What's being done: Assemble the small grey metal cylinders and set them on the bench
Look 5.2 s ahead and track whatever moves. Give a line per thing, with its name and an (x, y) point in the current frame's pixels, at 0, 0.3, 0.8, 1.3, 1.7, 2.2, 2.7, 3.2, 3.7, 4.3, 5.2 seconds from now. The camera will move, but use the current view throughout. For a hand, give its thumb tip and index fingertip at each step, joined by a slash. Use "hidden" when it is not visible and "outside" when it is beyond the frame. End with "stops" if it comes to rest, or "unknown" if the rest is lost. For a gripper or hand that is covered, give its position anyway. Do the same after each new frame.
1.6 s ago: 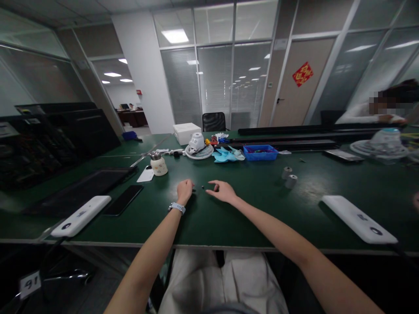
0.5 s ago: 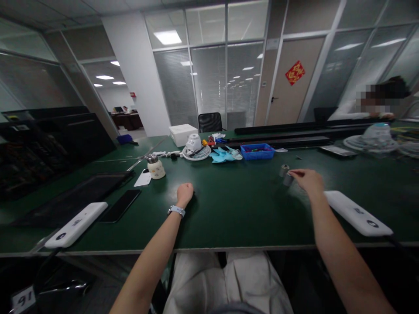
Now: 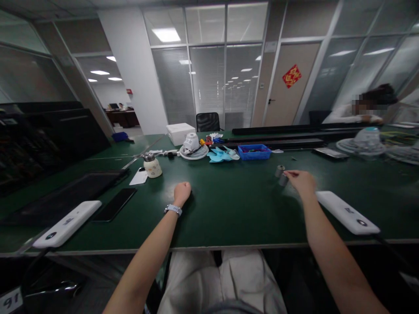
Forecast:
grey metal cylinder: (280, 171) (280, 171) (262, 167) (215, 186) (213, 186) (218, 183) (241, 174) (258, 172) (276, 171) stops
small dark metal screw: (284, 173) hidden hidden hidden hidden hidden (199, 189) (199, 189) (199, 189) (250, 161) (276, 164)
left hand: (187, 185)/(191, 190) (187, 185)/(191, 190) (189, 184)/(193, 190) (213, 183)/(213, 183) (209, 179)/(207, 180) (202, 185)/(200, 183) (195, 180)/(196, 181) stops
right hand: (286, 173)/(287, 173) (278, 168)/(289, 166) (255, 170)/(259, 169) (209, 192)/(212, 190) (209, 191)/(212, 185) (212, 190)/(217, 179) (239, 177)/(239, 172) (275, 169)/(277, 167) (210, 186)/(210, 179) (251, 163)/(249, 162) (277, 165)/(278, 164)

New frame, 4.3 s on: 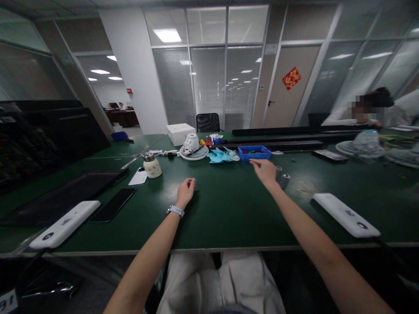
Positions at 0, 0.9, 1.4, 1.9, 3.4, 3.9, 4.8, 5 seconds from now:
grey metal cylinder: (285, 181) (285, 181) (285, 181) hidden (218, 187) (283, 180) (288, 180) (288, 180)
small dark metal screw: (250, 162) (276, 165) hidden hidden (201, 189) (201, 189) (200, 188) (212, 185)
right hand: (251, 165)/(249, 163) (277, 167)/(278, 166) (276, 167)/(280, 165) unknown

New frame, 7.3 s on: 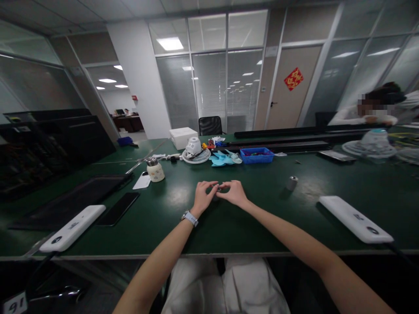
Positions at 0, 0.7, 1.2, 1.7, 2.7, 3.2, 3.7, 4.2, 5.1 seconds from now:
grey metal cylinder: (221, 189) (218, 194) (216, 193) (217, 193) (260, 178) (277, 172) stops
small dark metal screw: hidden hidden hidden hidden (201, 192) (201, 192) (199, 192) (275, 159) hidden
left hand: (217, 187)/(217, 183) (214, 189)/(214, 189) (206, 183)/(205, 183) (201, 188)/(201, 187) (195, 185)/(197, 185) (191, 186)/(196, 186) stops
right hand: (216, 192)/(218, 190) (212, 199)/(213, 192) (212, 200)/(213, 192) (212, 200)/(212, 186) (254, 174)/(256, 168) (201, 192)/(203, 187) (199, 194)/(199, 192) (276, 161)/(274, 158) (277, 166)/(278, 164)

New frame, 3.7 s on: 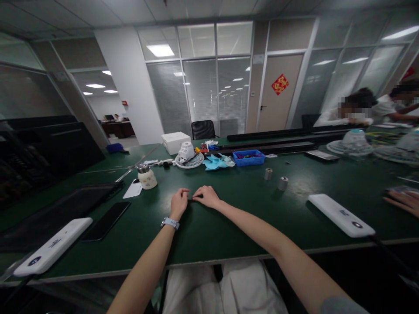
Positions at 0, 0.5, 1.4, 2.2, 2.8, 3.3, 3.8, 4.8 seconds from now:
grey metal cylinder: (283, 183) hidden hidden (243, 187) (217, 195) (217, 194) (219, 193) (288, 183)
small dark metal screw: (192, 198) (266, 161) hidden hidden hidden hidden (198, 198) (198, 198)
left hand: (184, 193)/(189, 192) (186, 193)/(190, 191) (186, 193)/(190, 192) (192, 194)/(193, 192) (215, 189)/(215, 188) (197, 194)/(198, 194) (187, 192)/(193, 191) (185, 196)/(191, 194)
right hand: (193, 199)/(192, 198) (267, 163)/(265, 159) (268, 167)/(269, 165) (237, 192)/(238, 183) (211, 201)/(211, 192) (210, 201)/(213, 192) (215, 197)/(215, 188) (241, 178)/(245, 169)

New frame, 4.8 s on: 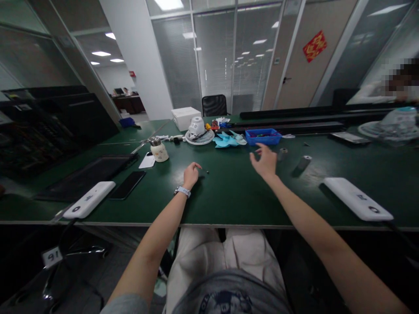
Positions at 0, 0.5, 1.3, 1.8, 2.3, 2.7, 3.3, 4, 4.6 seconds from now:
grey metal cylinder: (282, 154) (282, 154) (282, 154) (282, 154) (278, 154) (275, 154) (222, 170) (231, 168) (231, 166)
small dark metal screw: (208, 172) (206, 172) (305, 156) hidden hidden hidden hidden hidden (207, 173)
left hand: (195, 170)/(201, 168) (196, 170)/(202, 172) (196, 171)/(201, 173) (197, 171)/(201, 173) (197, 171)/(202, 174) (199, 171)/(204, 173) (218, 167)/(218, 165) (207, 169)/(206, 169) (202, 164)/(205, 167)
right hand: (253, 155)/(259, 146) (206, 172)/(208, 171) (310, 155)/(310, 155) (310, 156)/(310, 156) (277, 154)/(290, 143) (270, 157)/(278, 150) (220, 176)/(220, 165) (227, 170)/(232, 162) (226, 171)/(232, 160)

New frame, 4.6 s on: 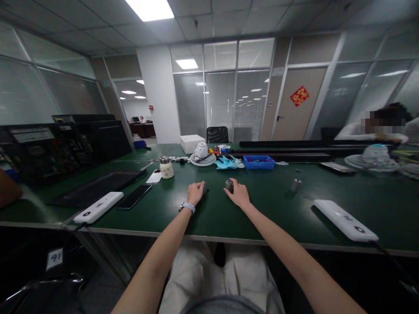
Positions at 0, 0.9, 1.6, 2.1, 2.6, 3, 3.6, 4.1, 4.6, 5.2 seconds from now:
grey metal cylinder: (229, 185) (287, 187) stops
grey metal cylinder: (296, 185) (296, 185) (296, 185) (296, 185) (296, 185) (296, 185) (221, 184) (219, 186) (221, 186) (261, 183)
small dark metal screw: (208, 190) (208, 190) (240, 179) hidden hidden hidden hidden hidden hidden (206, 191)
left hand: (204, 182)/(206, 185) (197, 177)/(202, 185) (197, 178)/(203, 186) (197, 178)/(202, 187) (197, 178)/(203, 187) (198, 178)/(203, 188) (215, 184)/(214, 182) (216, 179)/(216, 180) (207, 185)/(207, 185) (198, 184)/(202, 183)
right hand: (225, 189)/(230, 180) (254, 181)/(258, 173) (242, 181)/(240, 180) (291, 182)/(291, 183) (294, 181)/(297, 180) (293, 186)/(299, 179) (218, 189)/(218, 179) (216, 192)/(218, 180) (218, 190)/(221, 180) (258, 185)/(260, 179)

